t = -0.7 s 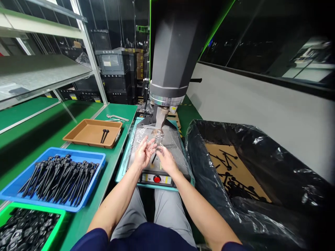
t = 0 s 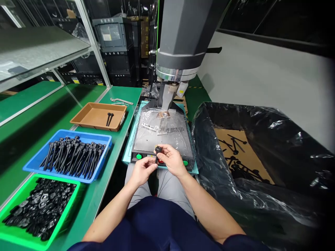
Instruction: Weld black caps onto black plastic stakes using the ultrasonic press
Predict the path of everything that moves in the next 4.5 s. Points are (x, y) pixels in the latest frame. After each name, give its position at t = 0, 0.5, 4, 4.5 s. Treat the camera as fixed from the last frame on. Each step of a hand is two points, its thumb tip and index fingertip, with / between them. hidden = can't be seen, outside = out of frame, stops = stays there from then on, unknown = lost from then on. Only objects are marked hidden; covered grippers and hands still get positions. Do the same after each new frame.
black plastic stake: (158, 155) (152, 159) hidden hidden
left hand: (159, 165)/(158, 163) (154, 168)/(154, 166) (63, 207)/(56, 211) (55, 212)/(55, 209)
right hand: (157, 154)/(157, 147) (150, 158)/(152, 148) unknown

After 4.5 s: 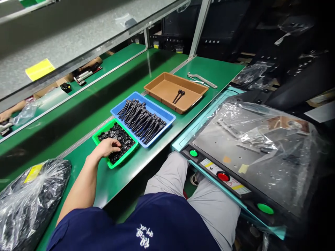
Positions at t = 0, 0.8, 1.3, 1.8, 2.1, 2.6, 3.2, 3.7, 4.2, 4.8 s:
black plastic stake: hidden (213, 187) (215, 184) (213, 182) (216, 177) (225, 184) (218, 187) (223, 187) (246, 184) (237, 177)
small black cap: hidden (208, 179) (213, 178) (213, 177) (215, 172) (221, 177) (215, 182) (221, 183) (245, 180) (251, 172)
left hand: (120, 149)/(119, 147) (205, 186)/(205, 178) (210, 183)/(209, 177) (208, 181)/(209, 174) (213, 177)/(219, 168) (148, 124)/(147, 119) (143, 134)/(142, 134) (146, 126)/(145, 125) (153, 125)/(150, 121) (227, 187)/(225, 190)

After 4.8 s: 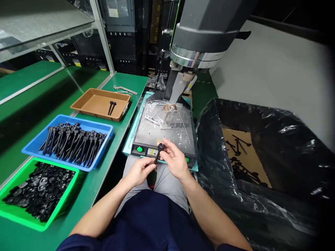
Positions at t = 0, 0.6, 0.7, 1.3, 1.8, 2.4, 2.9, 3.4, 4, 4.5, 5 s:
black plastic stake: (158, 154) (152, 154) (148, 158) (178, 121) (168, 115) stops
small black cap: (161, 147) (170, 131) (172, 129) (179, 117) (172, 110) hidden hidden hidden hidden hidden hidden
left hand: (156, 165)/(158, 167) (152, 140)/(153, 138) (148, 128)/(154, 129) (154, 126)/(158, 123) (155, 124)/(159, 122) (154, 123)/(158, 121) (153, 123)/(157, 122) (153, 124)/(157, 123) (148, 125)/(149, 123) (138, 121)/(141, 117) (136, 120)/(139, 117)
right hand: (161, 152)/(161, 140) (153, 155)/(151, 150) (147, 152)/(146, 148) (177, 118)/(178, 113) (171, 108)/(171, 105) (171, 106)/(171, 106) (170, 106)/(172, 107) (171, 108)/(171, 108) (173, 125)/(175, 118) (200, 129)/(190, 124) (197, 126)/(188, 123)

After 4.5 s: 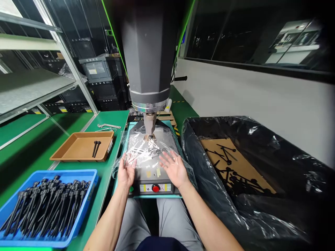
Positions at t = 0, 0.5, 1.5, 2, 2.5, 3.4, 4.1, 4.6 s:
left hand: (123, 159)/(125, 154) (121, 158)/(123, 154) (114, 168)/(113, 166) (115, 170)/(117, 170) (128, 191)/(122, 185) (118, 179)/(113, 175) (109, 170)/(107, 165) (132, 162)/(133, 157)
right hand: (179, 156)/(170, 151) (176, 153)/(170, 151) (183, 179)/(181, 172) (183, 184)/(183, 180) (182, 192)/(185, 191) (184, 186)/(189, 177) (189, 166)/(184, 164) (157, 175)/(158, 164)

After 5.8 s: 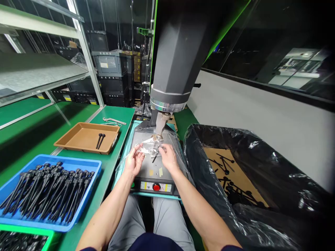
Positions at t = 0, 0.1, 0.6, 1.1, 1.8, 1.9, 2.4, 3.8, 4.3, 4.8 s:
clear plastic film sheet: (155, 146) (156, 148) (157, 153) stops
black plastic stake: (156, 155) (154, 168) (155, 189) (148, 189) (120, 200) (107, 199) (51, 191) hidden hidden hidden
small black cap: hidden hidden (155, 188) (147, 184) (119, 187) (107, 185) hidden hidden hidden hidden
small black cap: hidden hidden hidden hidden hidden hidden hidden hidden (119, 191) (137, 190)
left hand: (136, 148)/(139, 145) (136, 149)/(139, 146) (152, 196)/(150, 184) (152, 201)/(153, 199) (122, 205)/(124, 202) (107, 204)/(109, 200) (54, 194)/(55, 189) outside (117, 195)/(116, 188) (136, 191)/(137, 185)
right hand: (160, 148)/(160, 146) (158, 161)/(158, 158) (154, 196)/(155, 186) (148, 193)/(146, 182) (117, 198)/(124, 183) (118, 198)/(124, 183) (136, 199)/(137, 188) unknown

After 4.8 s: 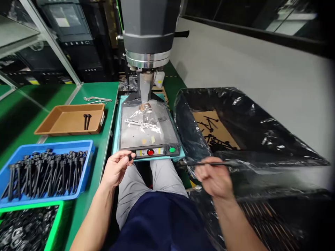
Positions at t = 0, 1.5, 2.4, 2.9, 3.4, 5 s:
black plastic stake: hidden (157, 176) (150, 169) (150, 168) (142, 140) (147, 112)
small black cap: (131, 156) (144, 161) (145, 162) (142, 154) hidden hidden
left hand: (129, 157)/(130, 153) (141, 163)/(140, 160) (146, 167)/(143, 160) (144, 157)/(143, 153) (127, 124)/(135, 124) (134, 121)/(136, 119)

